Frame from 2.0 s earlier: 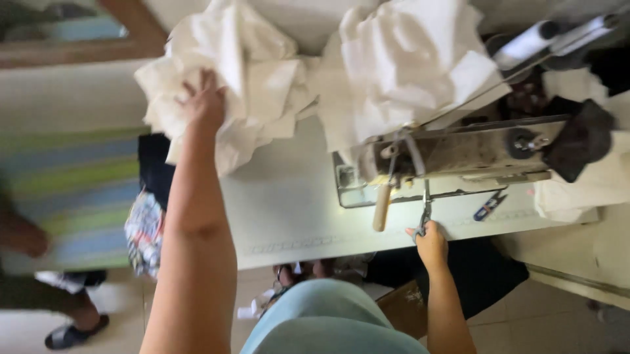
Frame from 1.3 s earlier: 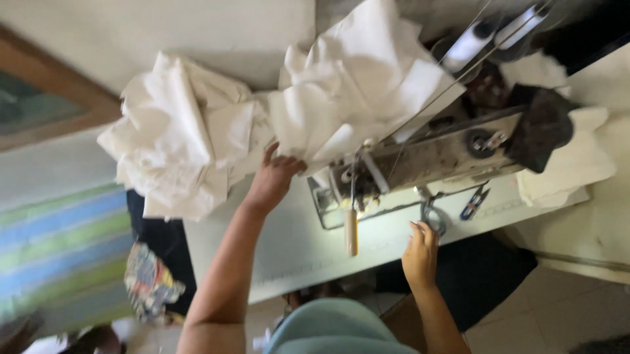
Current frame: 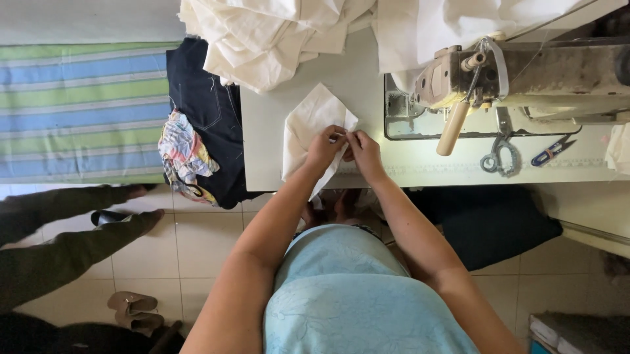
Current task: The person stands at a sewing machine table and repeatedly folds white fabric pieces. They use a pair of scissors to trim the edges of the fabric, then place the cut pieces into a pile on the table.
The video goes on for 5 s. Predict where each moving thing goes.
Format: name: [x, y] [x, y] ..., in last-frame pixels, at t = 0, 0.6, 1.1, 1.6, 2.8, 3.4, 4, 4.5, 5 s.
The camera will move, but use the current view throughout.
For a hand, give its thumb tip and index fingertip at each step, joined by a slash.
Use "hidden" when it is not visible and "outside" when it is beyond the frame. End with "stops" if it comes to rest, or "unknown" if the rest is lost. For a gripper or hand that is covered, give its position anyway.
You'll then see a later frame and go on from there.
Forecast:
white fabric piece: [313, 133] [317, 108] [335, 138] [344, 144] [380, 154] stops
white fabric piece: hidden hidden hidden hidden outside [369, 108] [299, 146] [294, 175] [305, 168]
left hand: [345, 137]/[344, 133] [336, 109]/[335, 103] [251, 158]/[240, 161] [304, 149]/[300, 129] outside [357, 89]/[366, 70] [336, 192]/[315, 147] [303, 154]/[306, 149] [311, 143]/[308, 143]
right hand: [348, 132]/[345, 142] [363, 118]/[343, 122] [428, 174]/[422, 176] [377, 153]/[380, 131] [386, 191]/[379, 183] [378, 169]/[415, 136] [324, 155]/[320, 154] [310, 184]/[310, 148] [309, 165]/[320, 142]

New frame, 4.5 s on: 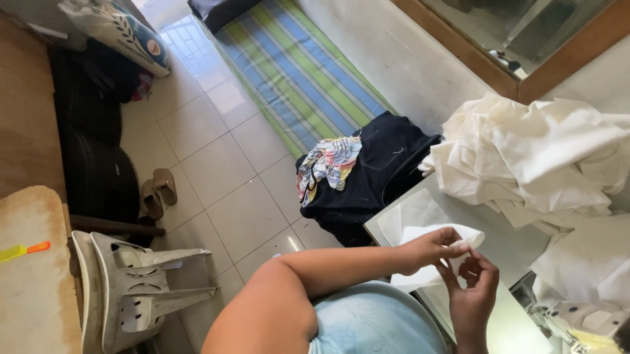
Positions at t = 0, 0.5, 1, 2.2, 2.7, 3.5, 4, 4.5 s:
white fabric piece: [438, 251] [415, 256] [426, 254] [435, 270] [439, 277] [432, 279] [436, 283] [417, 268]
left hand: [467, 248]/[462, 248] [471, 249]/[463, 246] [482, 238]/[477, 236] [379, 205]/[384, 189] [384, 221]/[397, 217] [376, 223]/[391, 217] [375, 220]/[397, 213] [423, 242]/[438, 233]
right hand: [442, 267]/[473, 250] [454, 257]/[477, 254] [495, 252]/[489, 254] outside outside outside outside outside

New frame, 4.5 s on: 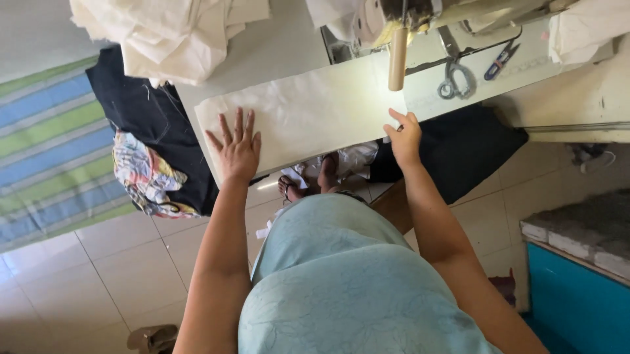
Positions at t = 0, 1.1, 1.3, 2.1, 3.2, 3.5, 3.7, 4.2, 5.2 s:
white fabric piece: [300, 116] [308, 128] [308, 128] [308, 128] [308, 128] [308, 128] hidden hidden hidden
white fabric piece: hidden outside outside [192, 188] [257, 109] [290, 107] [299, 110] stops
left hand: [258, 134]/[252, 111] outside outside [75, 131]/[63, 133] [181, 157]/[182, 147] [208, 154]/[201, 138] [222, 161]/[217, 144] [221, 166]/[214, 147] [251, 132]/[243, 110]
right hand: [384, 126]/[391, 108] [377, 95]/[384, 73] [380, 91]/[393, 64] [280, 166]/[285, 161] [353, 114]/[360, 91] [379, 110]/[397, 84] [380, 119]/[392, 103] [373, 123]/[388, 107] [396, 103]/[394, 70]

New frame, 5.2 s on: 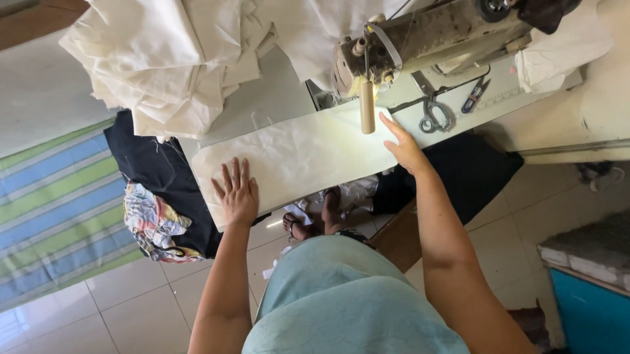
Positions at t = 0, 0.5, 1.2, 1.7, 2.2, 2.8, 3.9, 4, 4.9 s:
white fabric piece: [295, 157] [302, 155] [316, 150] stops
white fabric piece: hidden hidden outside [298, 12] [250, 182] [246, 187] [210, 137] [222, 135] [292, 155]
left hand: [253, 179]/[245, 160] [286, 176]/[282, 155] outside [279, 43]/[283, 17] [278, 173]/[267, 166] [263, 182]/[266, 185] [112, 200]/[108, 183] [156, 211]/[153, 193] [220, 214]/[219, 202]
right hand: [386, 144]/[381, 115] [301, 171]/[291, 152] [367, 125]/[374, 103] [370, 131]/[368, 113] [279, 163]/[275, 155] [269, 192]/[270, 188] [312, 125]/[315, 128] [327, 150]/[324, 149] [366, 162]/[374, 144]

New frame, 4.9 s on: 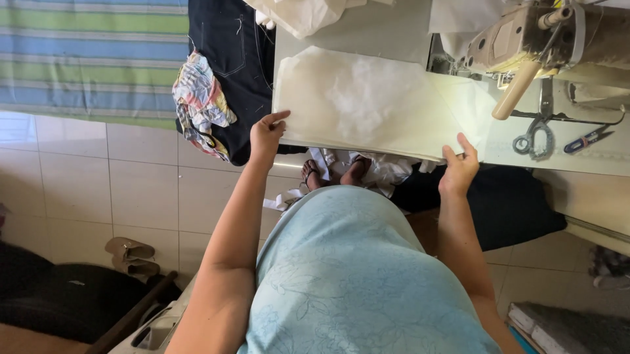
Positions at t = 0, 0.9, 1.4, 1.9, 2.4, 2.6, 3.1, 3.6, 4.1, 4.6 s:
large metal scissors: [539, 123] [539, 123] [539, 123] [539, 123] [539, 123] [539, 123] [519, 131] [410, 203] [410, 184] [408, 184]
white fabric piece: [379, 104] [377, 106] [372, 106] [375, 105] [378, 110] [373, 105] [363, 99] [351, 99] stops
left hand: [283, 125]/[287, 113] [311, 102]/[319, 82] [324, 95]/[321, 71] [324, 98]/[323, 73] [335, 100]/[332, 75] [335, 99]/[332, 74] [348, 106]/[354, 81] [368, 113]/[378, 91] [368, 113]/[378, 91] [414, 149]/[416, 113]
right hand: [444, 148]/[463, 135] [437, 148]/[458, 132] [462, 144]/[465, 126] [474, 134]/[480, 107] [374, 122]/[376, 100] [473, 134]/[490, 115] [497, 151]/[504, 144] [409, 231]/[403, 232] [390, 207]/[398, 216] [396, 206]/[395, 216]

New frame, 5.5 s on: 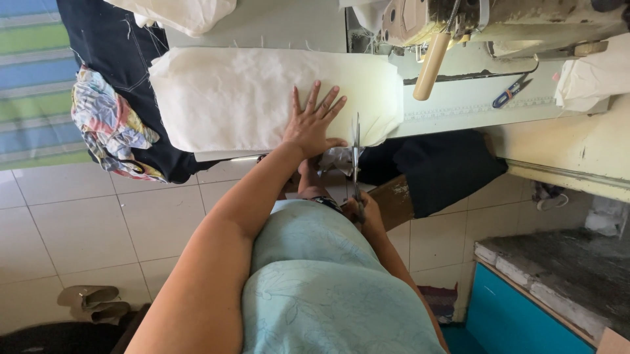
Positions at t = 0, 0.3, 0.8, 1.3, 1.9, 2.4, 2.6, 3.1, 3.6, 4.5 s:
large metal scissors: [356, 170] [356, 173] [353, 168] [349, 157] [347, 151] [343, 141] [343, 148] [366, 159] [343, 184] [364, 157]
white fabric piece: [276, 99] [274, 99] [273, 102] [268, 105] [268, 109] [267, 111] [265, 110] [251, 108] [284, 83] [292, 91]
small white fabric scraps: hidden hidden hidden hidden hidden [368, 117] [368, 117] [391, 126] hidden hidden
left hand: [348, 146]/[346, 97] [348, 148]/[344, 95] [346, 149]/[343, 101] [325, 122]/[321, 90] [322, 126]/[317, 93] [317, 116]/[315, 88] [317, 118]/[315, 89] [312, 117]/[314, 89] [356, 75]/[354, 49] [220, 110]/[221, 100]
right hand: [346, 196]/[350, 202] [343, 203]/[350, 210] [338, 196]/[348, 202] [342, 181]/[346, 187] [337, 177]/[346, 187] [338, 167]/[345, 177] [339, 169]/[346, 181] [350, 181]/[358, 187] [346, 204]/[348, 198] [355, 178]/[361, 184]

